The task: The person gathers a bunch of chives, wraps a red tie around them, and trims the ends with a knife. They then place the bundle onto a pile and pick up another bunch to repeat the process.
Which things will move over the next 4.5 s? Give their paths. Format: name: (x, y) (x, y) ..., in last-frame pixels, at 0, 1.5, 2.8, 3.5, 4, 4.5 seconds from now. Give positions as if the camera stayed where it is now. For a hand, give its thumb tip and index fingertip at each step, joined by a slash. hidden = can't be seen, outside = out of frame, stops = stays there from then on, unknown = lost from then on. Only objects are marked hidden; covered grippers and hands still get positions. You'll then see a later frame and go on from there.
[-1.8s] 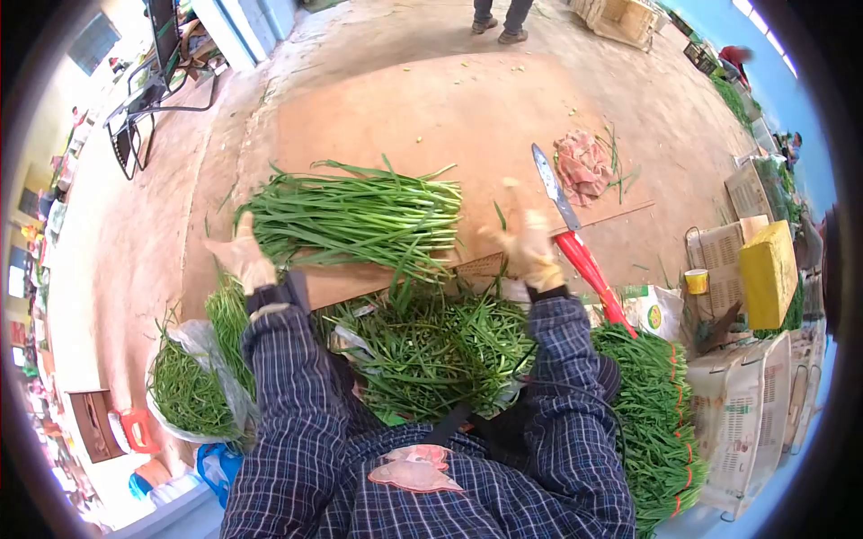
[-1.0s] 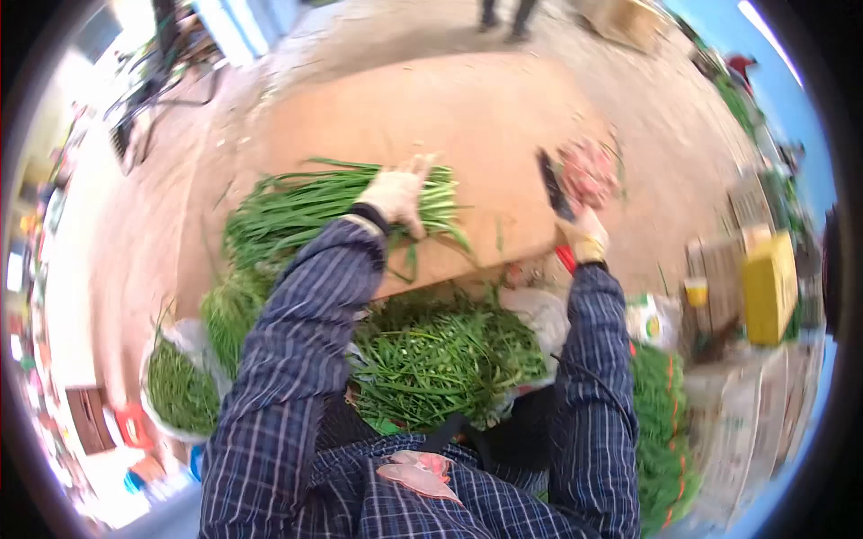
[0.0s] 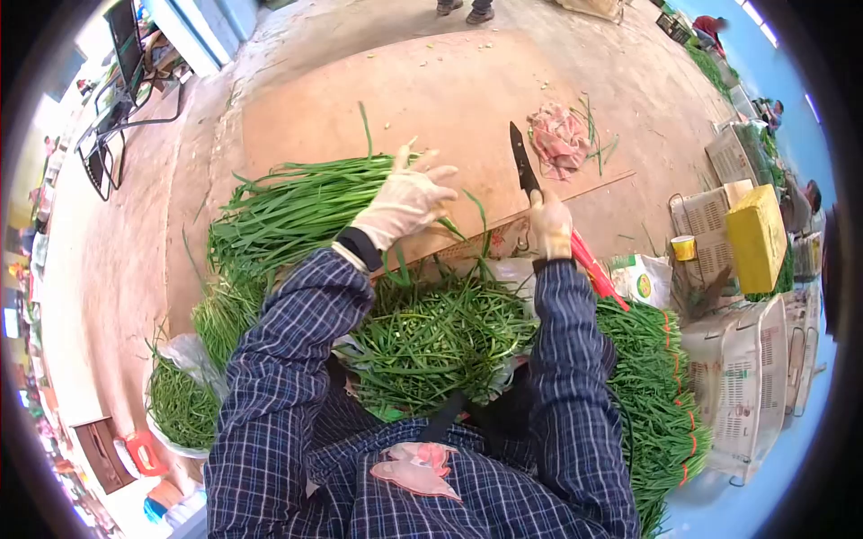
knife: (526, 172) (536, 178) (534, 176) (435, 211) (420, 192) (424, 196)
left hand: (438, 216)/(449, 194) (465, 357)/(472, 333) (410, 238)/(403, 154) (402, 222)/(393, 183) (401, 221)/(395, 185) (398, 228)/(401, 195)
right hand: (532, 192)/(537, 195) (465, 245)/(464, 243) (531, 197)/(554, 194) (450, 258)/(454, 248) (423, 223)/(429, 224) (434, 227)/(439, 222)

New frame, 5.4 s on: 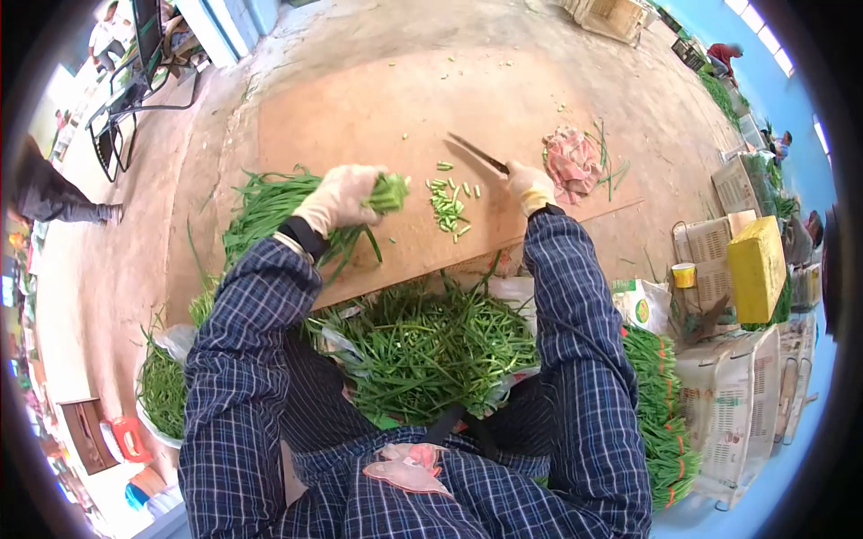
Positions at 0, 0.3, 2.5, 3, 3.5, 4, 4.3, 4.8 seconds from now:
bunch of green chives: (303, 205) (304, 155) (264, 137) (192, 225) (247, 232) (270, 226) (265, 223) (252, 205)
knife: (491, 160) (463, 266) hidden (547, 190) stops
left hand: (379, 215)/(381, 189) (382, 177)/(389, 154) (246, 99)/(252, 89) (91, 264)/(97, 238) (104, 250)/(123, 249) (150, 233)/(162, 232) (137, 252)/(154, 243) (130, 232)/(144, 224)
right hand: (506, 176)/(511, 171) (495, 265)/(491, 259) (482, 171)/(489, 150) (448, 298)/(440, 306) (516, 379)/(503, 366) (520, 359)/(507, 355) (487, 383)/(508, 333) (504, 356)/(489, 351)

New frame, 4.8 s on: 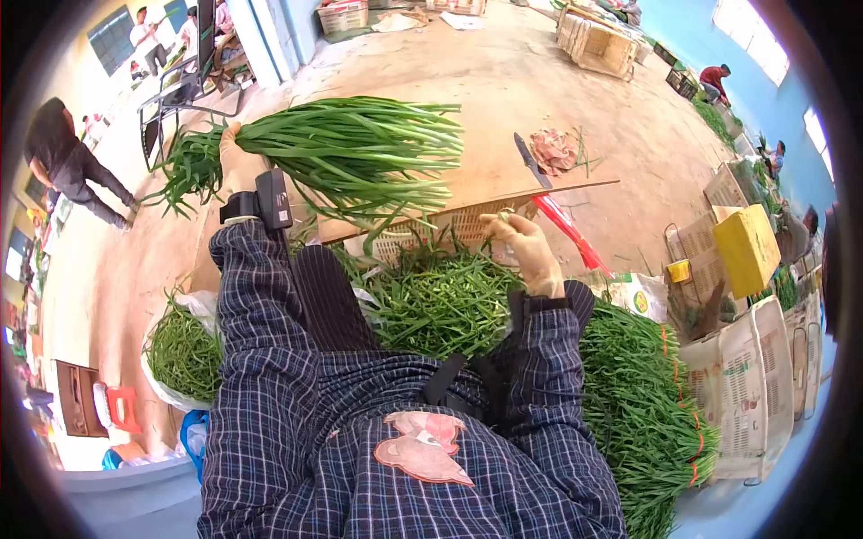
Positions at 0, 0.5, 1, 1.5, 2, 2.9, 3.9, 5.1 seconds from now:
bunch of green chives: (317, 148) (338, 150) (332, 147) (348, 144) (331, 137) (324, 135) (338, 133) (325, 106)
left hand: (236, 125)/(249, 124) (263, 118)/(273, 119) (253, 113)/(261, 115) (267, 93)/(275, 95) (264, 113)/(274, 107) (286, 148)/(263, 131) (267, 97)/(287, 96) (275, 96)/(253, 70)
right hand: (497, 214)/(487, 220) (456, 186)/(445, 178) (490, 207)/(484, 207) (453, 206)/(440, 194) (486, 262)/(487, 251) (502, 214)/(486, 214) (435, 199)/(427, 210) (463, 221)/(453, 231)

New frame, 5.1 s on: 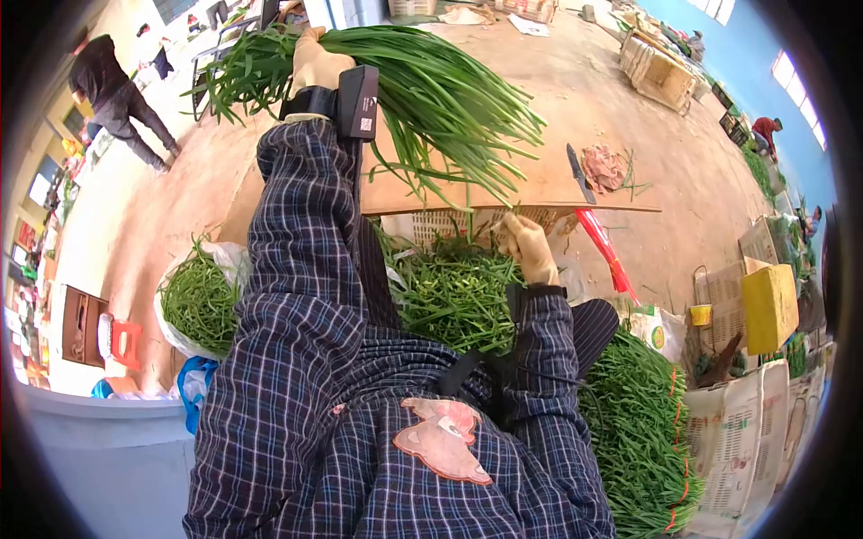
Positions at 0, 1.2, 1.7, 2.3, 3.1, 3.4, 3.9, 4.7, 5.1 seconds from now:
bunch of green chives: (391, 78) (427, 59) (432, 62) (447, 67) (463, 60) (466, 60) (479, 61) (483, 64) (489, 64)
left hand: (343, 59)/(324, 31) (354, 29)/(338, 2) outside/(362, 8) (370, 22)/outside (388, 10)/outside outside outside outside outside
right hand: (507, 216)/(495, 224) (492, 171)/(490, 162) (497, 242)/(501, 237) (461, 161)/(452, 156) (488, 160)/(475, 166) (483, 227)/(488, 223) (471, 173)/(472, 153) (507, 196)/(483, 182) (521, 213)/(487, 203)

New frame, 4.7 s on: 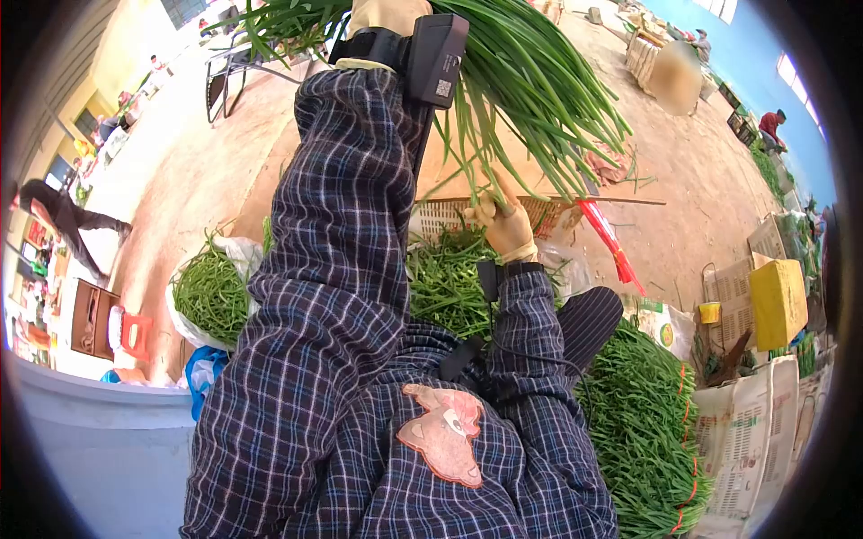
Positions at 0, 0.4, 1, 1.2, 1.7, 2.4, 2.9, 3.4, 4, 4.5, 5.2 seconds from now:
bunch of green chives: (479, 57) (485, 57) (489, 52) (489, 49) (483, 44) (480, 48) (478, 49) (479, 52) (472, 48) (445, 54) (412, 88)
left hand: outside outside outside outside outside outside outside outside (395, 1)/outside (370, 1)/outside (308, 23)/(324, 20)
right hand: (508, 182)/(484, 170) (521, 196)/(487, 187) (498, 197)/(497, 166) (504, 176)/(500, 150) (520, 190)/(510, 177) (551, 188)/(535, 171) (536, 207)/(528, 204) (523, 163)/(518, 156) (464, 148)/(458, 133) (486, 204)/(474, 214) (522, 172)/(513, 154)

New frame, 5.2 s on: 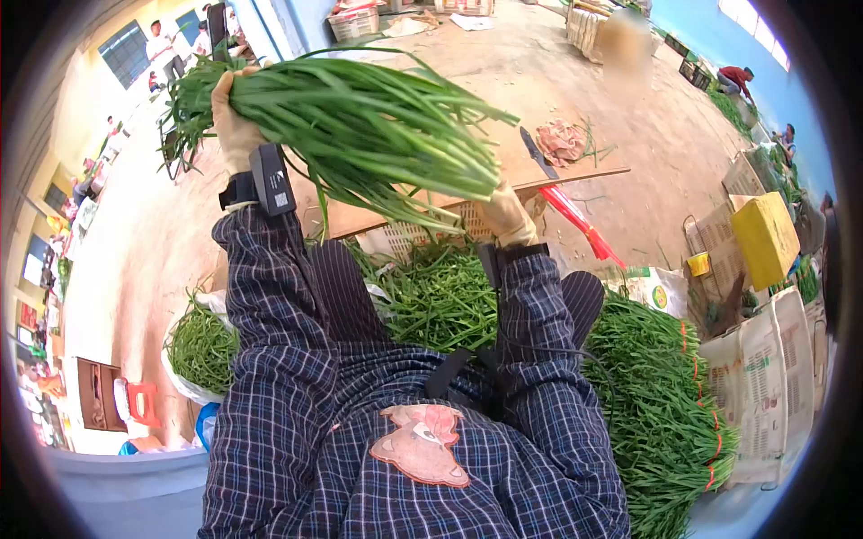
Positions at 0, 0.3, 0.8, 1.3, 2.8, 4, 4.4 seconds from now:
bunch of green chives: (337, 121) (328, 170) hidden hidden (298, 217) (309, 196) (305, 202)
left hand: (223, 81)/(237, 75) (210, 147)/(225, 116) unknown
right hand: (463, 182)/(450, 165) (453, 229)/(441, 202) (456, 230)/(445, 226) (489, 244)/(485, 253) (434, 252)/(425, 245) (421, 233)/(423, 234) (416, 272)/(408, 276)

